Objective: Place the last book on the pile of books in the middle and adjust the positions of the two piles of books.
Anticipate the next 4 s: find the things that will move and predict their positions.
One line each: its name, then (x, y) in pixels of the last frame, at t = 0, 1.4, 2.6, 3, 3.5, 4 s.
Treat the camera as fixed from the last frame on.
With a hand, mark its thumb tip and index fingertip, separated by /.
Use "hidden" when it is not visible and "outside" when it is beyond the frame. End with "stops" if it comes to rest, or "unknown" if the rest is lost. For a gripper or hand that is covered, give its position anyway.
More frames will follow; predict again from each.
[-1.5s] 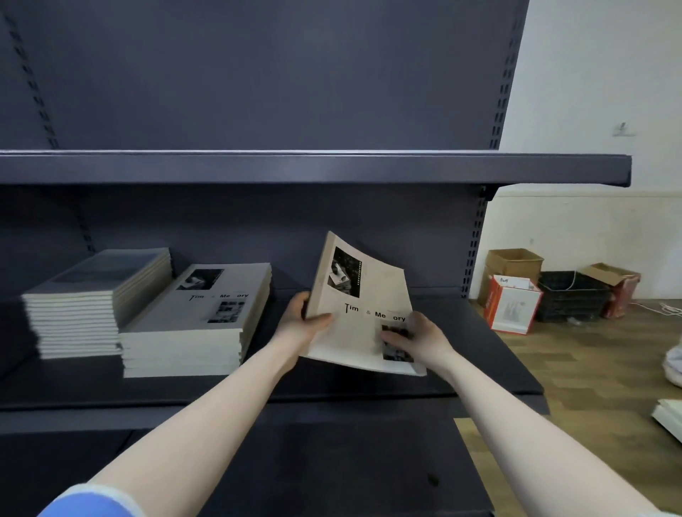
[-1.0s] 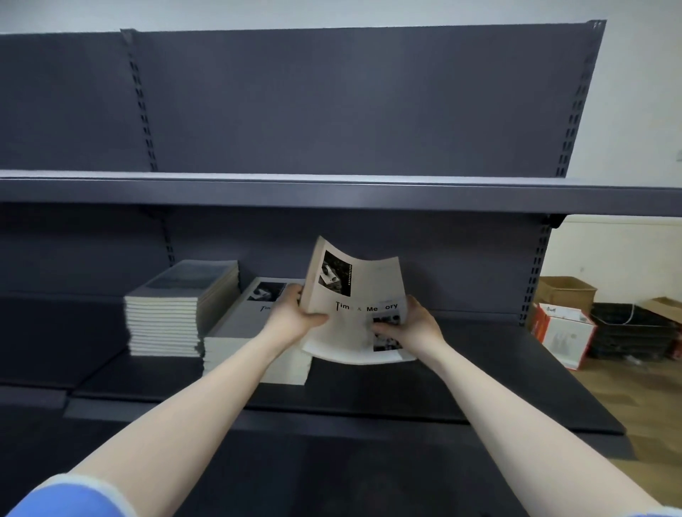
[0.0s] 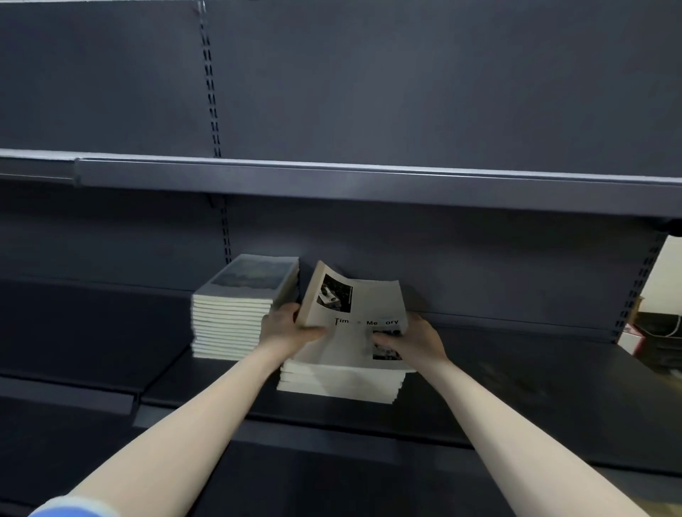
white book with black-and-white cover photos: (353, 322) (352, 313) (350, 312) (350, 312) (345, 312) (341, 309)
pile of large white books: (343, 373) (344, 343) (346, 341) (345, 340) (339, 340) (335, 337)
left hand: (326, 328)/(310, 316) (291, 302)/(306, 318) (272, 312)/(294, 319) (281, 306)/(299, 331) (273, 317)/(299, 321) (301, 334)/(294, 310)
right hand: (368, 336)/(380, 325) (406, 301)/(390, 327) (420, 321)/(400, 323) (418, 330)/(385, 332) (417, 332)/(386, 332) (407, 337)/(405, 323)

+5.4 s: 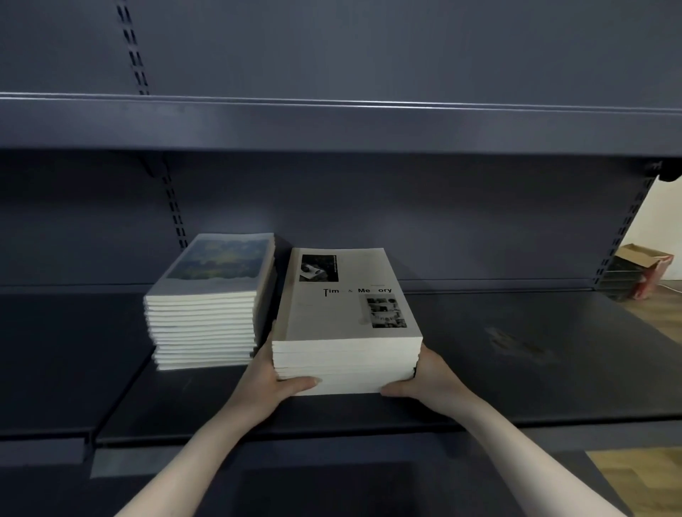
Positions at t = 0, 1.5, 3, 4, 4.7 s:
left hand: (319, 382)/(307, 336) (250, 302)/(289, 307) (269, 299)/(306, 311) (273, 303)/(299, 314) (132, 315)/(166, 313)
right hand: (382, 393)/(383, 341) (428, 299)/(385, 306) (413, 291)/(369, 312) (412, 299)/(373, 317) (376, 242)/(370, 246)

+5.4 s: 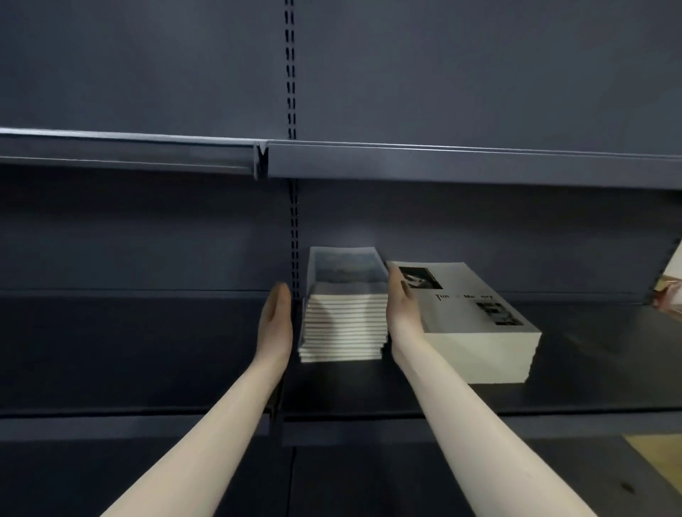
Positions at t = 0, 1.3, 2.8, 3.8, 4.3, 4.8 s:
left hand: (284, 286)/(277, 281) (307, 281)/(314, 272) (287, 293)/(308, 299) (314, 286)/(305, 267) (337, 357)/(311, 294) (324, 359)/(301, 301)
right hand: (395, 266)/(394, 271) (396, 285)/(382, 283) (390, 294)/(366, 292) (380, 282)/(380, 269) (399, 300)/(395, 291) (393, 301)/(375, 304)

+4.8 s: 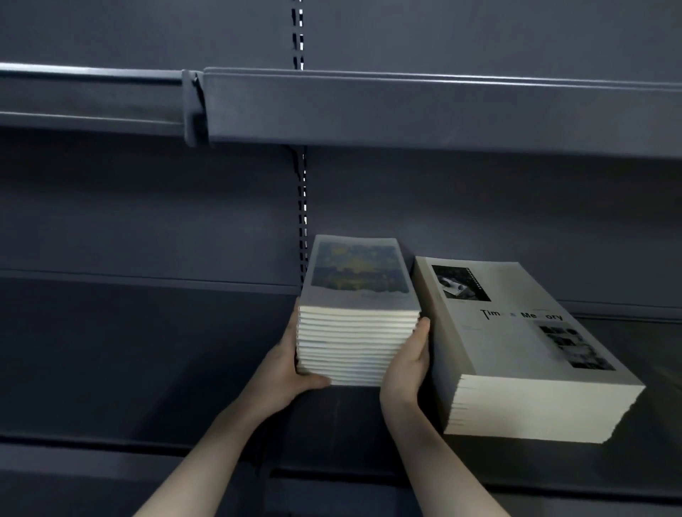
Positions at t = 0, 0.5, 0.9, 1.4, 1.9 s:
left hand: (329, 384)/(305, 306) (298, 258)/(323, 264) (312, 269)/(309, 257) (320, 276)/(323, 260) (320, 279)/(325, 265)
right hand: (422, 318)/(399, 320) (412, 277)/(395, 279) (405, 283)/(396, 275) (402, 287)/(382, 291) (405, 289)/(383, 292)

